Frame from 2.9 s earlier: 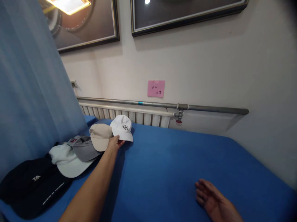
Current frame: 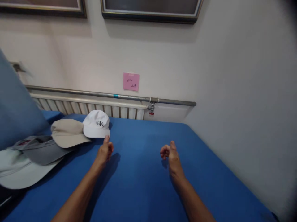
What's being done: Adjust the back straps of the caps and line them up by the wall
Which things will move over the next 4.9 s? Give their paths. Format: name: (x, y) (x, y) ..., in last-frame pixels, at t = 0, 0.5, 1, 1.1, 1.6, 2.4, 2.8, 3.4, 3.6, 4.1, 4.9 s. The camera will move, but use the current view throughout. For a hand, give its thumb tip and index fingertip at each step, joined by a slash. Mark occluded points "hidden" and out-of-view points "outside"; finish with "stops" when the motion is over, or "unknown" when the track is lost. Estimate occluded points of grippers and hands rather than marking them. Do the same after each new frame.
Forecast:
white baseball cap with black CK logo: (97, 124) (97, 124) (97, 124) (97, 124) (138, 167) (137, 160) (137, 160) (135, 166) (134, 166) (129, 171) (128, 176)
left hand: (107, 135)/(110, 151) (104, 133)/(108, 147) (98, 135)/(98, 136) (99, 135)/(98, 136) (117, 147)/(114, 144) (129, 159)/(129, 145) (134, 165)/(135, 151) (125, 163)/(126, 161) (127, 163)/(128, 164) (122, 160)/(122, 163) (127, 171)/(127, 171)
right hand: (171, 140)/(161, 153) (169, 140)/(160, 153) (160, 146)/(155, 158) (159, 147)/(154, 159) (164, 147)/(157, 150) (147, 176)/(145, 161) (152, 177)/(147, 171) (152, 167)/(153, 172) (152, 164)/(154, 170) (144, 179)/(147, 184) (137, 178)/(136, 182)

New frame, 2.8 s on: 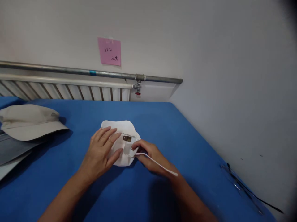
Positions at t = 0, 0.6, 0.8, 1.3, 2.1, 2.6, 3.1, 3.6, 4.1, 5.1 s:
white baseball cap with black CK logo: (121, 143) (118, 150) (117, 150) (112, 156) (111, 161) (112, 165) stops
left hand: (119, 147)/(120, 134) (109, 147)/(110, 145) (110, 147)/(112, 148) (104, 145)/(105, 148) (110, 156)/(111, 155) (107, 156)/(109, 153) (106, 155)/(106, 157) (108, 156)/(107, 159) stops
right hand: (139, 156)/(133, 151) (137, 147)/(139, 151) (138, 144)/(140, 150) (130, 159)/(134, 163) (123, 160)/(122, 163) (126, 153)/(127, 157) (125, 156)/(127, 159) stops

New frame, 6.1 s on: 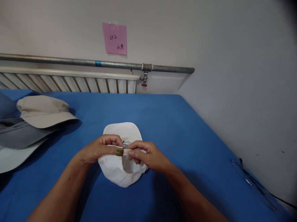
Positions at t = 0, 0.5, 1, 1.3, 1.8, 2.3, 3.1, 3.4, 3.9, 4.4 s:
left hand: (122, 150)/(121, 150) (123, 148)/(122, 148) (121, 148)/(122, 145) (125, 147)/(124, 144) (122, 147)/(118, 146) (122, 149)/(122, 148) (123, 149)/(121, 147) (123, 149)/(121, 148) (124, 152)/(122, 149) (123, 148)/(121, 147)
right hand: (128, 152)/(127, 154) (127, 150)/(128, 153) (129, 150)/(130, 153) (128, 150)/(130, 152) (128, 150)/(131, 153) (128, 151)/(130, 154) (132, 154)/(132, 147) (131, 155)/(133, 147) (132, 159)/(132, 150) (129, 160)/(125, 154)

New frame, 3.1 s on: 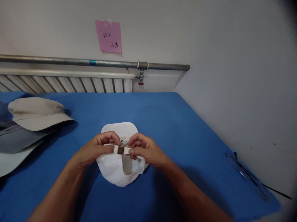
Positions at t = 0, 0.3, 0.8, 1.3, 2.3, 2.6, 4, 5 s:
white baseball cap with black CK logo: (121, 155) (120, 155) (120, 156) (120, 155) (117, 159) (117, 161) (117, 161) (119, 161)
left hand: (119, 148)/(118, 146) (119, 149)/(117, 147) (121, 151)/(118, 148) (119, 147)/(117, 146) (116, 148)/(117, 150) (114, 145)/(117, 146) (118, 160)/(116, 162) (115, 160)/(110, 163)
right hand: (128, 152)/(129, 145) (128, 154)/(129, 145) (129, 157)/(128, 149) (126, 158)/(121, 153) (126, 154)/(126, 148) (123, 154)/(126, 154) (120, 161)/(124, 165) (134, 154)/(135, 151)

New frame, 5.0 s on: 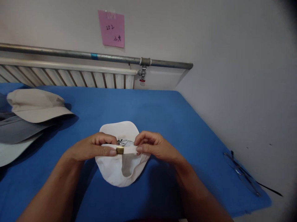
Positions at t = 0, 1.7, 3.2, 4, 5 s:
white baseball cap with black CK logo: (121, 154) (116, 134) (91, 162) (102, 158) (109, 155)
left hand: (117, 153)/(112, 157) (81, 114)/(87, 102) unknown
right hand: (136, 149)/(136, 146) (142, 134)/(138, 129) (122, 149)/(126, 151) (127, 141)/(129, 144) (129, 140)/(126, 139)

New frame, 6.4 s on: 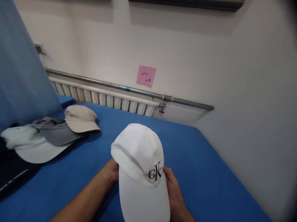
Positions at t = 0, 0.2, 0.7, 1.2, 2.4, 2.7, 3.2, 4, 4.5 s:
white baseball cap with black CK logo: (141, 170) (144, 166) (140, 161) (141, 170) (142, 176) (144, 178) (148, 174) (149, 158) (146, 149)
left hand: (133, 144)/(139, 141) (129, 143)/(135, 136) (130, 144)/(135, 141) (129, 142)/(138, 140) (127, 146)/(132, 144) (130, 146)/(136, 145) (132, 147)/(139, 149) (135, 149)/(136, 148) (131, 144)/(133, 143)
right hand: (157, 164)/(153, 162) (160, 161)/(154, 160) (161, 160)/(153, 157) (167, 156)/(157, 153) (172, 156)/(165, 151) (174, 156)/(166, 153) (174, 155)/(169, 153) (178, 154)/(168, 150) (158, 168)/(149, 167)

